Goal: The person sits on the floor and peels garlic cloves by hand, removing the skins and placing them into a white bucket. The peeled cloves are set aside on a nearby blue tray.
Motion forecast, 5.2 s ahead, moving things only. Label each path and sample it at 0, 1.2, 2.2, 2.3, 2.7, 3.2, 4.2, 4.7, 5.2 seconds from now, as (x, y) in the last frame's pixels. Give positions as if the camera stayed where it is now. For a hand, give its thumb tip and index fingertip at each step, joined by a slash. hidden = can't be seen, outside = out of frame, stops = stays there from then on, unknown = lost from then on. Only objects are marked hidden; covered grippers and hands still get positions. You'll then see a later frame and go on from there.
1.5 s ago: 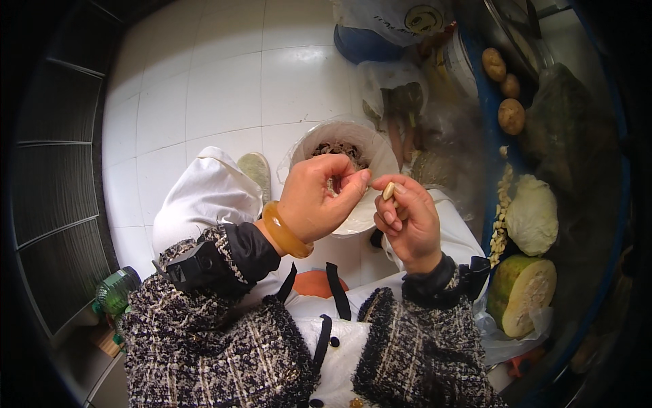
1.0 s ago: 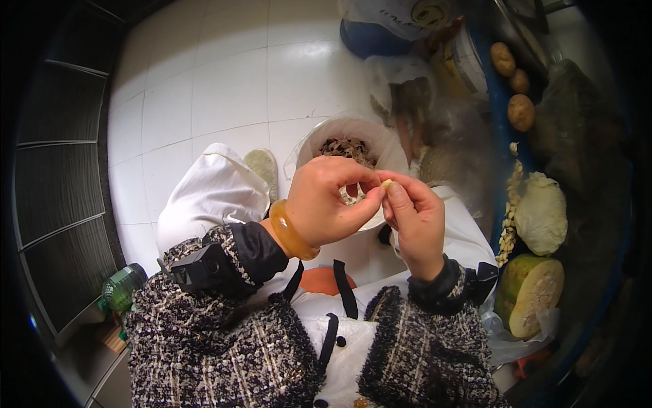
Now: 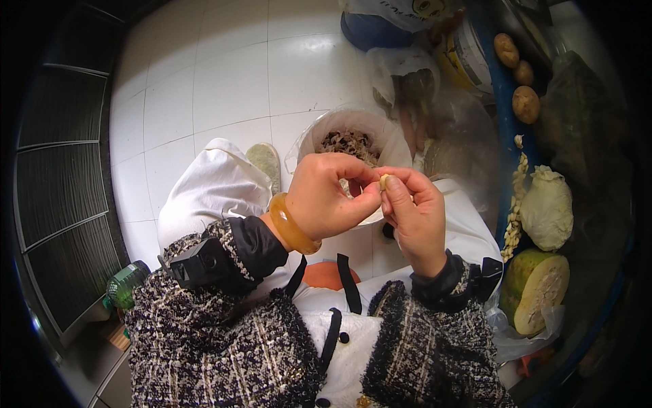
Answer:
peeled garlic clove: (384, 183) (393, 185) (402, 160) (404, 160) hidden hidden hidden hidden hidden
left hand: (371, 188)/(369, 183) (375, 160)/(365, 168) (380, 160)/(372, 163) (380, 156)/(379, 152) (379, 158)/(383, 153) (384, 170)/(385, 161) (390, 188)/(393, 177) (393, 190)/(394, 179) (384, 160)/(387, 164)
right hand: (389, 180)/(375, 174) (395, 178)/(375, 173) (463, 148)/(405, 133) (460, 147)/(404, 134) (418, 153)/(406, 156) (522, 151)/(519, 153) (524, 151)/(528, 148) (512, 138)/(518, 140) (391, 179)/(390, 159)

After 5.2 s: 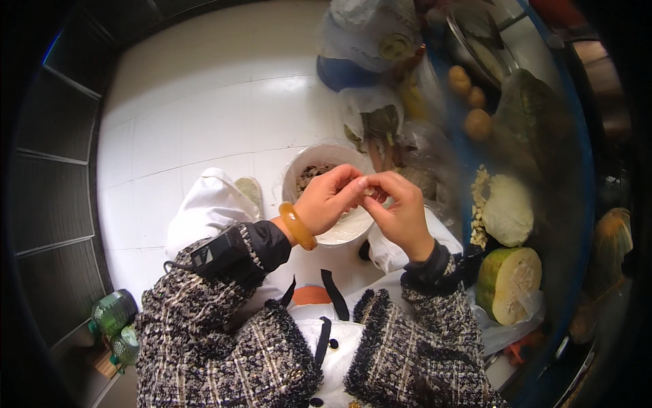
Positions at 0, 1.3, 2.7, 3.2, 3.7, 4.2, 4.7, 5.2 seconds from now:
left hand: (360, 181)/(362, 185) (356, 194)/(356, 193) (342, 180)/(349, 191) (345, 183)/(347, 175) (353, 190)/(354, 182) (352, 197)/(354, 192) stops
right hand: (366, 196)/(365, 180) (360, 189)/(361, 196) (372, 189)/(360, 208) (361, 192)/(360, 185) (358, 196)/(361, 180) (358, 201)/(360, 183) stops

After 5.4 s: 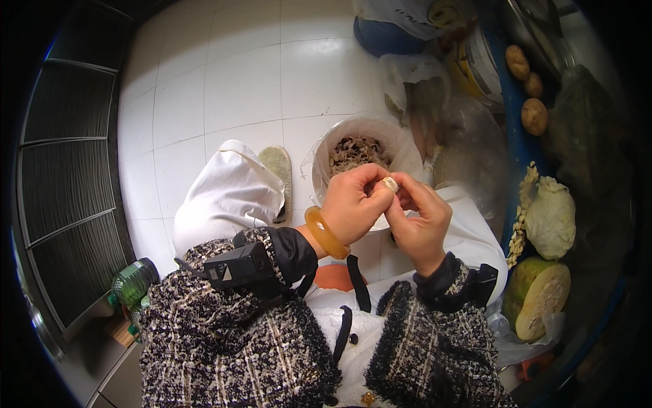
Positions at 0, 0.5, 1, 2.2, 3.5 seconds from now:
garlic clove with papery skin: (390, 185) (392, 184) (394, 184) (402, 183) (403, 189)
left hand: (389, 185)/(392, 182) (385, 185)/(393, 180) (378, 176)/(391, 179) stops
right hand: (390, 194)/(396, 173) (390, 194)/(397, 173) (397, 187)/(394, 171) (404, 187)/(401, 171) (412, 186)/(395, 178)

